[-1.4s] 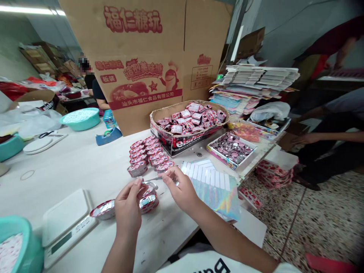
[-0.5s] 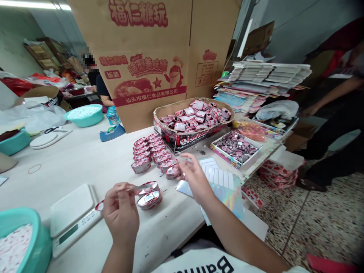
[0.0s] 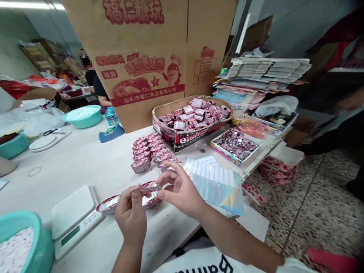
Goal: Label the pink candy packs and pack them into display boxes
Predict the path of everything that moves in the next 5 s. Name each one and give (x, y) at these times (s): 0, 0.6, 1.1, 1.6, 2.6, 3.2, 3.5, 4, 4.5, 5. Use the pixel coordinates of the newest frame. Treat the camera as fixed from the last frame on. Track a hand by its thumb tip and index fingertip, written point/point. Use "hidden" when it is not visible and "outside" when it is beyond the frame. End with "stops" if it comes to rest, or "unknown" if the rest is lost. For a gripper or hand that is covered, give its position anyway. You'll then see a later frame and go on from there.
small holographic label sticker: (149, 190) (153, 193) (157, 200) (151, 187) (147, 187) (146, 184) (143, 192) (146, 191) (141, 194) (142, 193)
small holographic label sticker: (166, 166) (159, 181) (161, 196) (152, 166) (153, 174) (171, 154) (182, 154) (171, 167) stops
left hand: (136, 189)/(136, 187) (142, 190)/(143, 193) (145, 188)/(145, 182) (137, 196)/(144, 188) (145, 187)/(145, 187) (146, 188)/(143, 187) stops
right hand: (156, 193)/(163, 165) (167, 194)/(164, 189) (169, 201)/(161, 207) (161, 183)/(162, 169) (157, 181)/(153, 172) (174, 154)/(175, 155) (183, 154)/(186, 155) (173, 162)/(175, 160) (173, 162)/(175, 163) (176, 164)/(176, 158)

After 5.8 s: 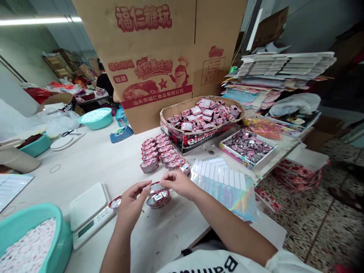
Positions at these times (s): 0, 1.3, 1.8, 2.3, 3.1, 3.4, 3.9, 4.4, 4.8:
small holographic label sticker: hidden hidden (187, 163) (181, 162) (176, 164) (183, 166) (181, 167) (180, 171) (178, 171)
left hand: (150, 185)/(150, 181) (154, 184)/(152, 185) (187, 162)/(179, 172) (178, 164)/(177, 170) (181, 177)/(180, 169) (178, 168)/(177, 162) (179, 167)/(178, 174) (175, 173)/(174, 171) (173, 174)/(171, 173)
right hand: (158, 182)/(160, 184) (166, 180)/(163, 176) (187, 161)/(190, 164) (188, 162)/(190, 166) (185, 157)/(185, 161) (193, 158)/(193, 163) (189, 159)/(192, 167) (186, 166)/(188, 171) (188, 167)/(184, 164)

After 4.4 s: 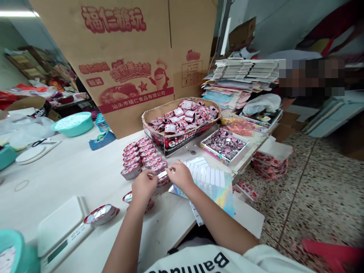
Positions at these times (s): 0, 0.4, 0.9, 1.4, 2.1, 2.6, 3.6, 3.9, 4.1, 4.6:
pink and silver candy pack: (150, 205) (150, 205) (145, 205) (140, 206) (144, 210) (143, 210) (143, 188) (150, 186) (155, 182) (164, 173)
pink and silver candy pack: (128, 197) (128, 197) (128, 197) (134, 195) (138, 198) (139, 198) (137, 180) stops
pink and silver candy pack: (162, 179) (161, 177) (164, 180) (157, 181) (136, 182) (135, 179) (135, 173) stops
small holographic label sticker: (162, 175) (160, 175) (163, 178) (156, 180) (137, 180) (135, 177) hidden hidden hidden hidden
left hand: (156, 177)/(155, 176) (154, 178)/(153, 177) (159, 184)/(160, 184) (138, 213)/(128, 186) (142, 214)/(140, 194) (142, 214)/(138, 193) (140, 195)/(144, 192) (146, 192)/(151, 189) (148, 191)/(156, 186) (98, 220)/(98, 211)
right hand: (167, 169)/(169, 174) (169, 170)/(165, 167) (164, 175)/(164, 174) (157, 186)/(157, 177) (139, 186)/(137, 181) (143, 177)/(138, 174) (148, 195)/(143, 183) (155, 187)/(151, 181) (161, 183)/(157, 179) (170, 173)/(166, 171)

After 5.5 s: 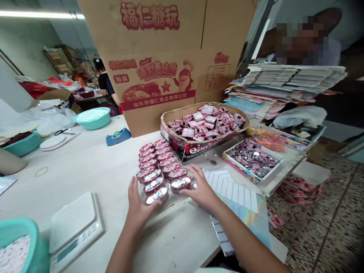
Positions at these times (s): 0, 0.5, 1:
left hand: (154, 194)/(135, 176) (136, 171)/(142, 165) (144, 184)/(137, 169)
right hand: (182, 185)/(184, 168) (187, 166)/(180, 163) (201, 170)/(196, 163)

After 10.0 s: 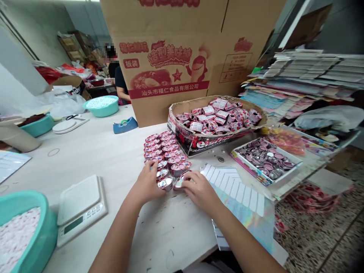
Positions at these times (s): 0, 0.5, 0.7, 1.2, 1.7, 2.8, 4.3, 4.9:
pink and silver candy pack: (181, 183) (162, 196) (161, 197) (158, 197) (158, 197) (163, 197) stops
left hand: (166, 191)/(159, 159) (142, 175)/(139, 163) (144, 176)/(142, 165) (120, 196)/(116, 187) (92, 221)/(91, 213) (166, 203)/(147, 181) (156, 187)/(143, 167) (159, 173)/(159, 169)
right hand: (185, 186)/(180, 188) (162, 200)/(162, 202) (162, 201)/(160, 190) (170, 205)/(164, 193) (173, 221)/(161, 229) (179, 199)/(170, 194) (174, 180)/(175, 171) unknown

